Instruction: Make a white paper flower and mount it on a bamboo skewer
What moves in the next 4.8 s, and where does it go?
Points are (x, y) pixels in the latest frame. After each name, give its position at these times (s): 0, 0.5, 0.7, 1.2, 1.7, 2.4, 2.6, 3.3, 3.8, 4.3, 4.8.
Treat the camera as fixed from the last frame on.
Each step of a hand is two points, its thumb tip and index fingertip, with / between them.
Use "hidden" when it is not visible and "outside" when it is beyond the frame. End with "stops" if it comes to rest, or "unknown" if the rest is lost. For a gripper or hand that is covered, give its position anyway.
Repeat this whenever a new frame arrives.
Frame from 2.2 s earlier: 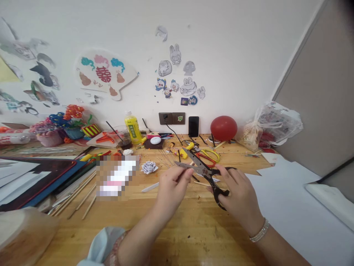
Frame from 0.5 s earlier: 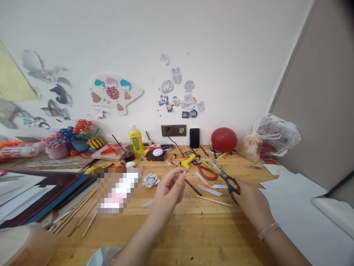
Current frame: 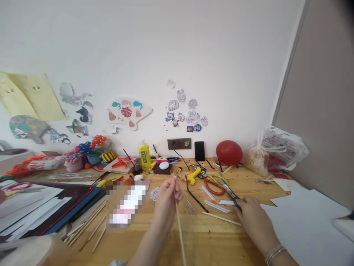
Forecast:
long bamboo skewer: (180, 229) (187, 226) (206, 217) (205, 210) (209, 210) (210, 211) (210, 216) (211, 215) (210, 219) (210, 218) (204, 225)
white paper flower: (155, 194) (155, 194) (159, 189) (163, 188) (170, 188) (171, 190) (171, 189) (171, 190) (173, 191) (175, 192) (167, 206)
left hand: (177, 180)/(176, 182) (181, 182)/(182, 183) (172, 185)/(172, 185) (160, 185)/(162, 181) (166, 186)/(167, 181) (173, 191)/(170, 185) (173, 192)/(170, 186) (174, 193)/(172, 188) (175, 194)/(173, 190) (177, 197)/(173, 186) (175, 220)/(174, 188)
right hand: (234, 207)/(231, 207) (191, 258)/(191, 257) (205, 223)/(203, 232) (215, 217)/(209, 213) (222, 218)/(215, 213) (222, 218)/(217, 218) (219, 219)/(216, 222) (217, 219)/(217, 226) (213, 221)/(219, 235) (212, 220)/(219, 235) (208, 227)/(212, 240)

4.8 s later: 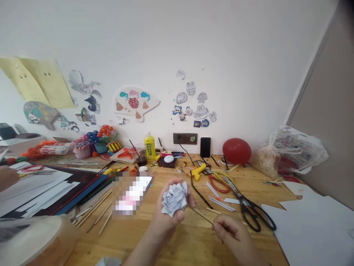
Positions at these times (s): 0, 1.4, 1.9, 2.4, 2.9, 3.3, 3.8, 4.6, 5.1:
long bamboo skewer: (209, 221) hidden hidden hidden (212, 219) (216, 219) (220, 223) (197, 207) (201, 206)
white paper flower: (175, 199) (205, 248) (207, 253) (199, 230) (191, 187) (189, 184) (199, 168) (196, 161) (235, 188)
left hand: (184, 214)/(182, 182) outside/(214, 227) (218, 265)/(221, 240) outside/(202, 196) (197, 199)/(189, 165) (195, 187)/(192, 172) (199, 189)/(207, 181) (201, 187)/(202, 188) (215, 203)/(218, 208)
right hand: (214, 223)/(216, 236) (212, 230)/(216, 237) (227, 238)/(228, 243) (224, 233)/(227, 242) (217, 220)/(214, 237) (218, 219)/(218, 236) (220, 213)/(215, 227) (216, 215)/(214, 205) (240, 201)/(241, 178)

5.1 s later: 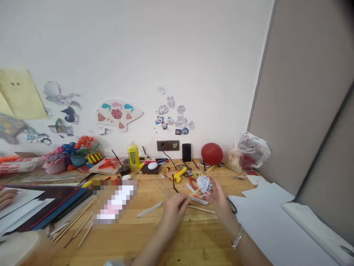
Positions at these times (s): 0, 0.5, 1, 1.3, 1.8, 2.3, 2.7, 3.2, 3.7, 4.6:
long bamboo skewer: (178, 203) (173, 209) (169, 220) (170, 224) (170, 225) (170, 224) (169, 223) (166, 206) (162, 196) hidden
white paper flower: (204, 184) (206, 187) (209, 190) (210, 195) (209, 196) (208, 196) (208, 196) (202, 181) (145, 168) (171, 192)
left hand: (189, 199)/(192, 202) (190, 202)/(190, 205) (189, 207)/(192, 202) (191, 211)/(192, 206) (192, 212)/(192, 209) (191, 210)/(192, 210) (191, 210)/(192, 208) (181, 198)/(183, 198) (156, 181)/(153, 184) (179, 203)/(166, 176)

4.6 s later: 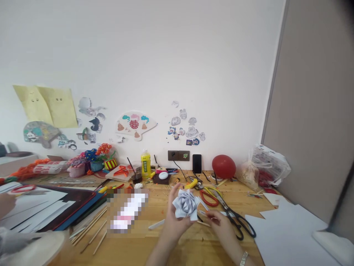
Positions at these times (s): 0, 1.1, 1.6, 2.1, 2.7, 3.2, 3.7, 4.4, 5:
long bamboo skewer: hidden hidden (178, 211) (193, 220) (181, 215) (179, 216) (152, 221) (134, 220) (134, 220)
white paper flower: (186, 204) (172, 194) (158, 186) (181, 192) (206, 201) (210, 205) (218, 196) (189, 211) (161, 204)
left hand: (195, 215)/(180, 186) (181, 198)/(171, 180) (174, 194)/(178, 196) (195, 205)/(197, 205) (194, 211)/(199, 201) (193, 212)/(200, 201) (171, 211)/(179, 201) (190, 215)/(187, 202) (164, 204)/(160, 198)
right hand: (204, 216)/(203, 217) (209, 224)/(206, 230) (205, 221)/(201, 214) (192, 230)/(190, 230) (214, 211)/(209, 186) (210, 210)/(208, 193) (221, 195)/(217, 187) (195, 209)/(186, 206) (195, 210)/(193, 213)

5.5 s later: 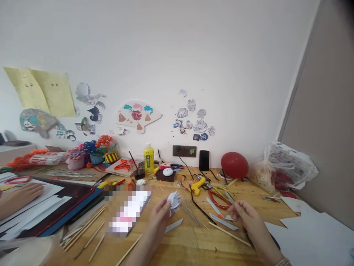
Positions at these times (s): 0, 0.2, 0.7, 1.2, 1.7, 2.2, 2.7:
white paper flower: (174, 202) (172, 201) (157, 195) (162, 195) (184, 187) (204, 254) (205, 242)
thin metal wire: (226, 201) (226, 201) (197, 221) (197, 219) (197, 216) (205, 224) (213, 221)
left hand: (170, 200)/(174, 195) (168, 201)/(173, 194) (150, 197)/(154, 190) (157, 196)/(160, 190) (183, 191)/(180, 181) (188, 213)/(190, 212) (212, 253)/(209, 229)
right hand: (234, 201)/(232, 209) (234, 204)/(232, 206) (208, 230)/(207, 233) (187, 241)/(179, 245) (207, 217)/(200, 222) (215, 218)/(209, 221) (220, 214)/(212, 213)

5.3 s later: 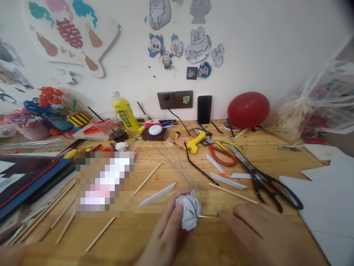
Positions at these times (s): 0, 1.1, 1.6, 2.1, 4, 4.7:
white paper flower: (188, 211) (189, 215) (189, 217) (195, 214) (197, 223) (190, 189)
thin metal wire: (210, 216) hidden (205, 229) (215, 218) (216, 228) (220, 201)
left hand: (178, 205)/(188, 194) (182, 211)/(186, 197) (183, 215)/(185, 198) (184, 239)/(185, 198) (205, 251)/(203, 218) (197, 219)/(194, 187)

